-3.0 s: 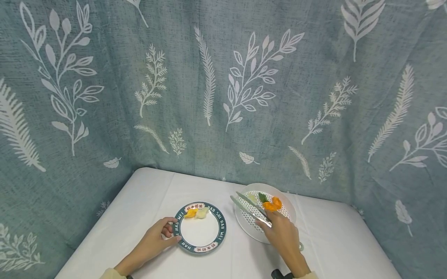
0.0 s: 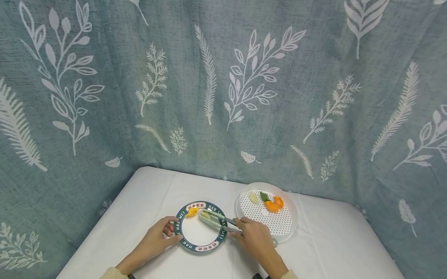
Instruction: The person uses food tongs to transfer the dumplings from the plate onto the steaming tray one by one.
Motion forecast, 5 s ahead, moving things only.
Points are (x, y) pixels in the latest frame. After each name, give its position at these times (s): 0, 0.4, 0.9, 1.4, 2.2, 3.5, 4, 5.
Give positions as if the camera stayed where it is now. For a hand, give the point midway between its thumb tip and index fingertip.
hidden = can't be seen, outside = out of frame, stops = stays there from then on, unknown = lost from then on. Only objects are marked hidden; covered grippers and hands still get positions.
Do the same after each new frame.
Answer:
metal tongs with pale green tips: (228, 224) (229, 225) (236, 222) (254, 220) (281, 221) (283, 222) (281, 220) (241, 220)
pale white dumpling: (204, 215) (205, 215) (212, 208) (230, 202) (260, 205) (261, 208) stops
right hand: (236, 224) (237, 228) (244, 223) (260, 220) (288, 224) (290, 224) (287, 222) (250, 221)

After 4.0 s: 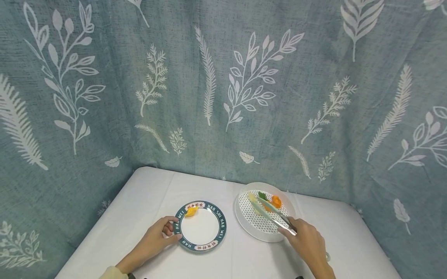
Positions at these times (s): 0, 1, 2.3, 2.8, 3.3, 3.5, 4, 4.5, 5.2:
metal tongs with pale green tips: (279, 219) (240, 219) (223, 219) (220, 218) (218, 218) (217, 219) (221, 221) (234, 218) (266, 221)
yellow dumpling: (191, 212) (191, 212) (191, 212) (191, 212) (189, 211) (187, 212) (194, 210) (206, 204) (236, 203)
right hand: (285, 221) (249, 220) (230, 218) (229, 216) (225, 218) (224, 219) (230, 220) (244, 219) (272, 220)

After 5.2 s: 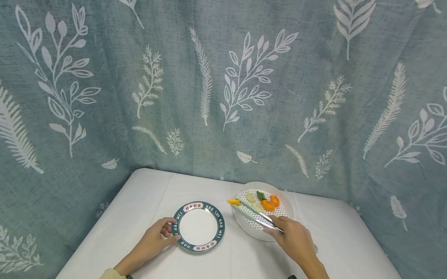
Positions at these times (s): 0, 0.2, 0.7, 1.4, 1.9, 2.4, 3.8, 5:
metal tongs with pale green tips: (264, 220) (273, 222) (279, 226) (280, 226) (281, 225) (280, 223) (260, 239) (239, 253)
yellow dumpling: (234, 202) (243, 202) (250, 208) (252, 211) stops
right hand: (270, 219) (277, 221) (285, 227) (287, 228) (287, 226) (287, 225) (265, 239) (249, 253)

